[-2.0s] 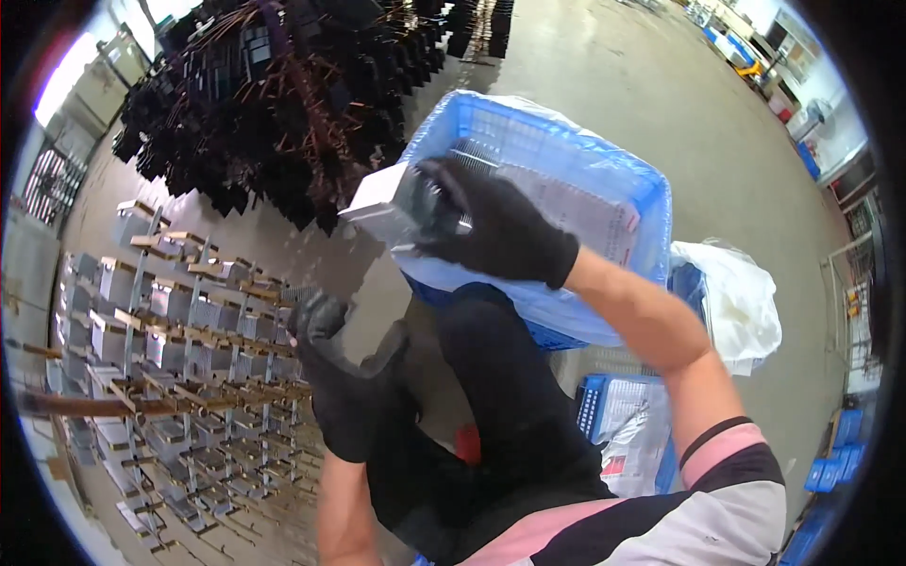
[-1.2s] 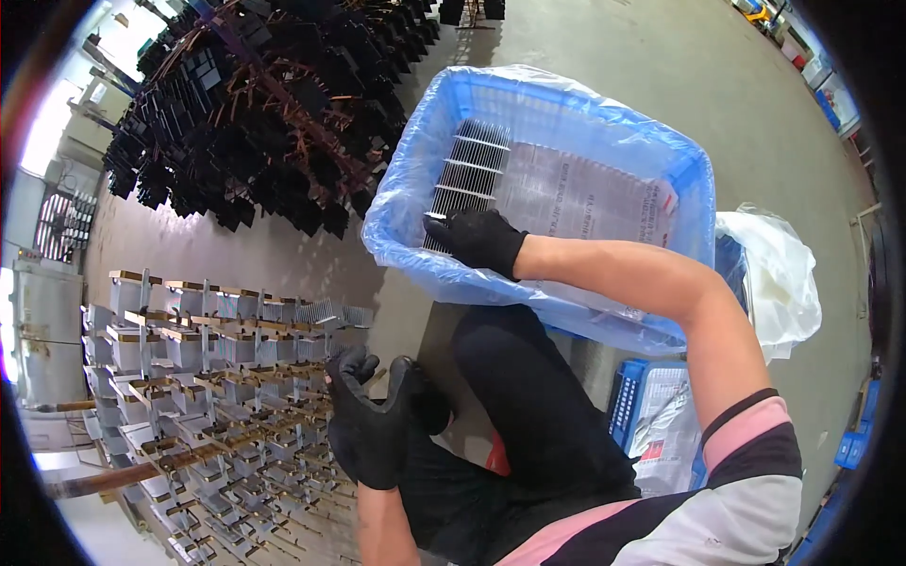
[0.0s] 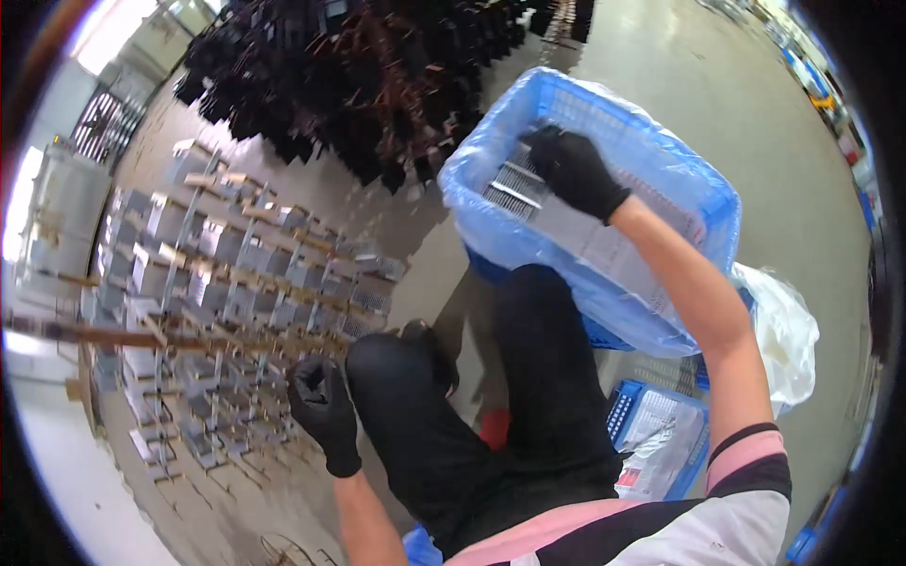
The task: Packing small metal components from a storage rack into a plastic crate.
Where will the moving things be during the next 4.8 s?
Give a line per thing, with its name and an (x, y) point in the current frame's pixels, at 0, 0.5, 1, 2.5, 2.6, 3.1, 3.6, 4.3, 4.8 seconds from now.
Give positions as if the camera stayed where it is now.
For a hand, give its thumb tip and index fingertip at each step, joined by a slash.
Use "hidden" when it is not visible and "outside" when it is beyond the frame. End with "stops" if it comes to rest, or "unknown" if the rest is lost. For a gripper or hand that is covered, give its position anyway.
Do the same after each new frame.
silver finned heat sink: hidden (344, 330) (344, 330) (377, 338) (354, 337) (455, 186) (587, 156) stops
left hand: (329, 367)/(323, 366) (370, 431)/(372, 438) (370, 343)/(374, 356) (380, 359)/(383, 363) (367, 361)/(365, 359) (445, 324)/(396, 296) (452, 314)/(424, 291) (452, 317)/(426, 298) (448, 320)/(425, 306)
right hand: (535, 158)/(520, 144) (398, 296)/(388, 281) (430, 332)/(403, 313) (425, 316)/(403, 284) (420, 313)/(408, 296) (481, 250)/(495, 147) (598, 170)/(593, 145) (594, 161)/(588, 141) (593, 162)/(583, 143)

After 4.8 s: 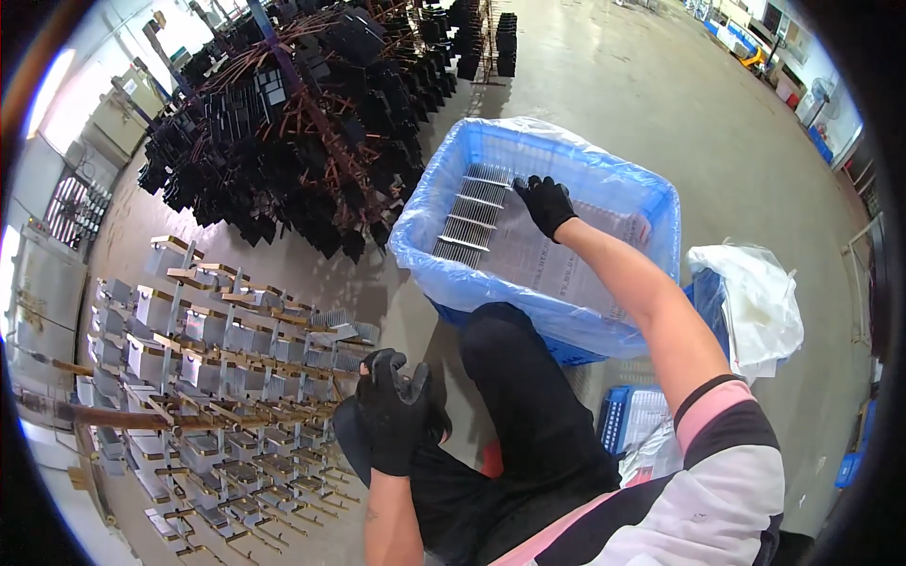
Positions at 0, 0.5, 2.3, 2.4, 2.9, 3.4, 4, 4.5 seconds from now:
silver finned heat sink: (354, 335) (354, 335) (333, 324) (333, 326) (342, 321) (339, 227) (525, 204) (521, 207)
left hand: (421, 369)/(398, 361) (323, 373)/(314, 375) (355, 339)/(349, 328) (357, 339)/(350, 328) (342, 336)/(347, 337) (336, 366)/(338, 358) (399, 383)/(375, 377) (394, 385)/(376, 375)
right hand: (531, 196)/(518, 180) (482, 175)/(465, 148) (358, 334)/(336, 317) (358, 334)/(337, 316) (354, 319)/(337, 298) (355, 253)/(365, 217) (547, 220)/(536, 197) (541, 222)/(521, 196)

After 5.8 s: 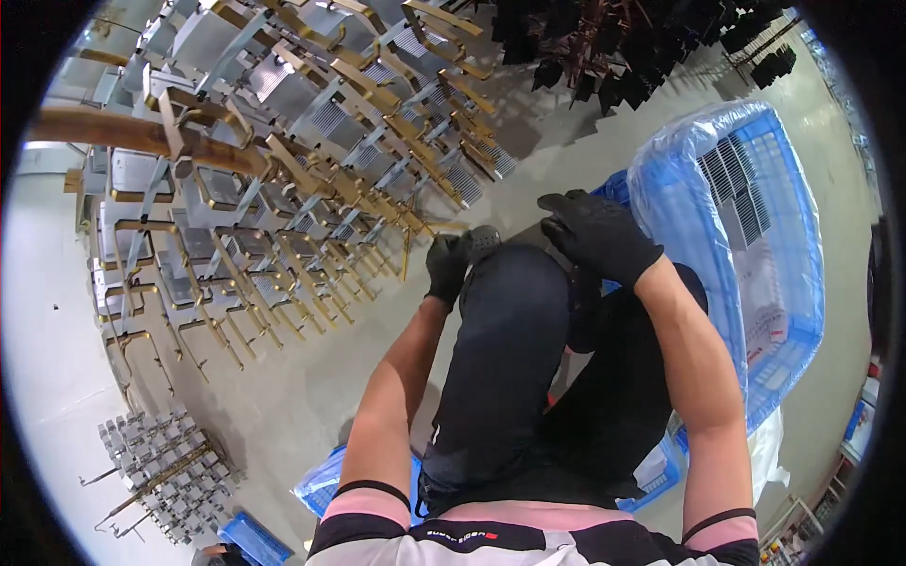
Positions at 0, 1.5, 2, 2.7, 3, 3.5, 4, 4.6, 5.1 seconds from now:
silver finned heat sink: (462, 181) (452, 171) (481, 200) (786, 223) (845, 250) (735, 224) (727, 216) (738, 235) (738, 235)
left hand: (468, 234)/(459, 244) (462, 193)/(445, 193) (485, 229)/(474, 222) (656, 228)/(634, 180) (712, 270)/(712, 218) (658, 254)/(647, 210) (647, 239)/(634, 199) (519, 210)/(515, 210) (490, 179)/(485, 180)
right hand: (555, 229)/(549, 205) (546, 241)/(530, 206) (544, 232)/(537, 200) (660, 224)/(746, 140) (784, 242)/(834, 186) (720, 238)/(725, 202) (721, 236)/(725, 207) (657, 311)/(656, 276) (597, 283)/(591, 247)

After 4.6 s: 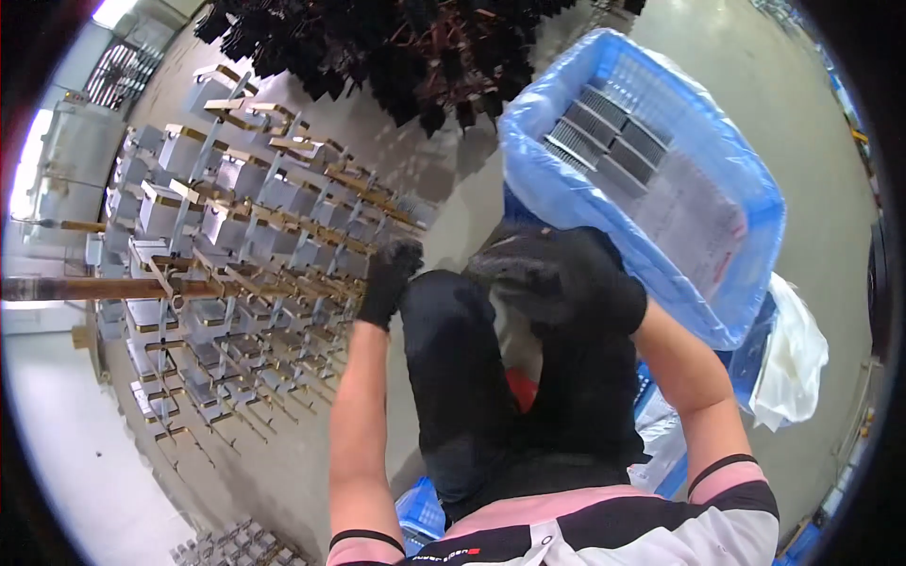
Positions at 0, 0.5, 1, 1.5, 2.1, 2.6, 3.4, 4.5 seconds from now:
silver finned heat sink: (415, 212) (415, 212) (414, 210) (438, 210) (434, 221) (467, 177) (600, 176) hidden
left hand: (420, 253)/(419, 254) (412, 232)/(409, 235) (419, 217)/(408, 221) (436, 215)/(419, 228) (449, 236)/(446, 235) (473, 236)/(408, 196) (507, 280)/(482, 244) (211, 436)/(163, 434)
right hand: (517, 282)/(491, 256) (473, 284)/(449, 259) (467, 284)/(441, 255) (474, 284)/(452, 257) (467, 281)/(448, 249) (469, 254)/(511, 162) (605, 196)/(600, 167) (417, 84)/(396, 51)

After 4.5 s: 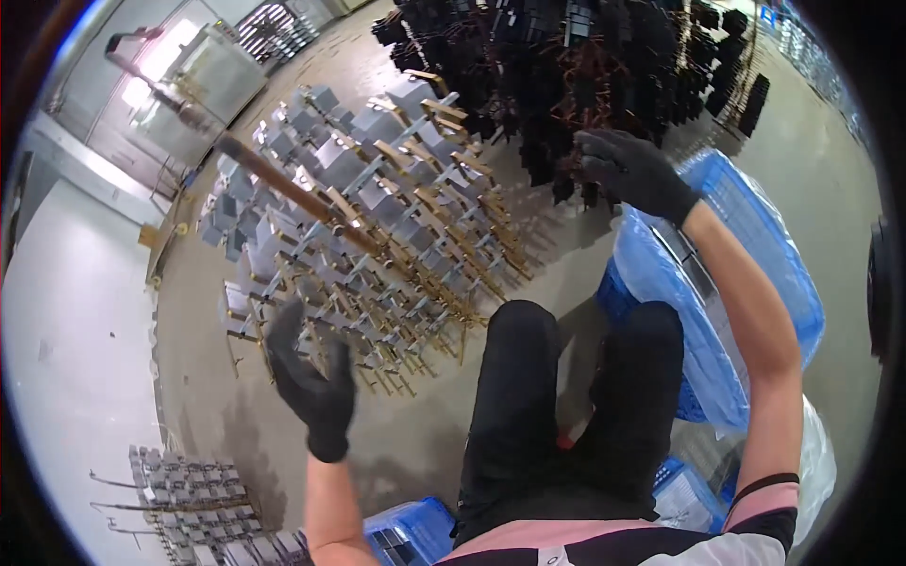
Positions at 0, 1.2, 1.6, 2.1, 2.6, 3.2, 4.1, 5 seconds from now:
metal rack with hooked pole: (389, 258) (387, 265) (374, 288) (338, 309) (337, 317) (334, 314) (372, 279) (387, 275)
silver finned heat sink: hidden hidden hidden (311, 426) (279, 443) (283, 448) (242, 391) (258, 392)
silver finned heat sink: hidden hidden hidden (312, 362) (285, 393) (294, 426) (267, 366) (276, 367)
left hand: (340, 329)/(298, 303) (254, 115)/(257, 123) (254, 109)/(262, 113) (205, 144)/(228, 166) (174, 191)/(199, 204) (168, 208)/(192, 226) (212, 151)/(212, 149) (178, 341)/(172, 357)
right hand: (599, 162)/(590, 133) (470, 132)/(472, 117) (472, 372)/(476, 281) (479, 471)/(438, 448) (435, 262)/(427, 264) (386, 227)/(383, 225) (453, 238)/(456, 210) (513, 220)/(501, 196)

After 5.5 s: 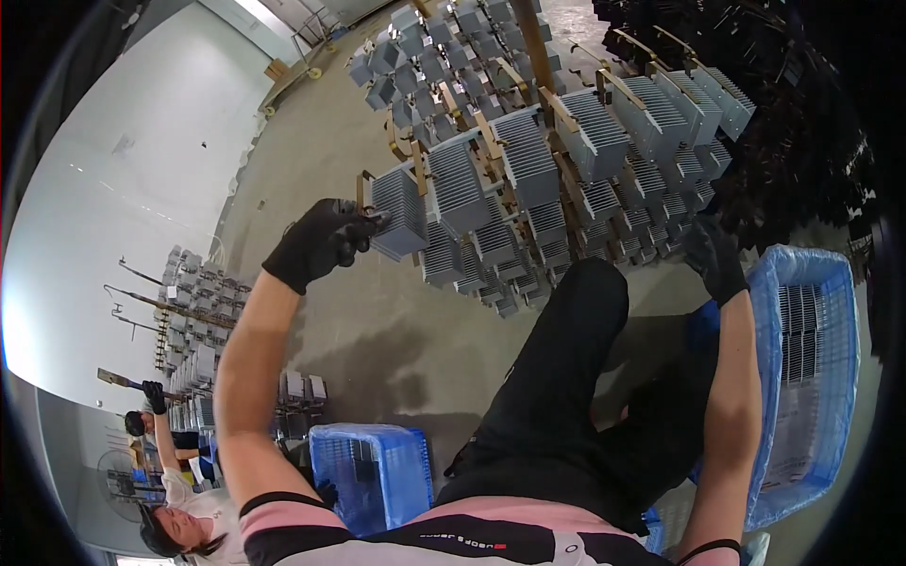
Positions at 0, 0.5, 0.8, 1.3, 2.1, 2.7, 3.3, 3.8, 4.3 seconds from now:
silver finned heat sink: (398, 212) (403, 212) (394, 218) (464, 322) (810, 392) (768, 336) (761, 339) hidden hidden
left hand: (370, 212)/(366, 226) (383, 216)/(388, 226) (364, 218)/(383, 213) (460, 348)/(435, 313) (618, 289)/(611, 258) (590, 284)/(586, 248) (616, 286)/(610, 262) (560, 296)/(543, 286) (479, 207)/(424, 161)
right hand: (702, 220)/(690, 213) (693, 225)/(684, 216) (693, 227)/(683, 218) (640, 338)/(648, 287) (803, 408)/(819, 376) (759, 353)/(772, 325) (758, 345)/(767, 323) (797, 324)/(804, 298) (625, 284)/(621, 251)

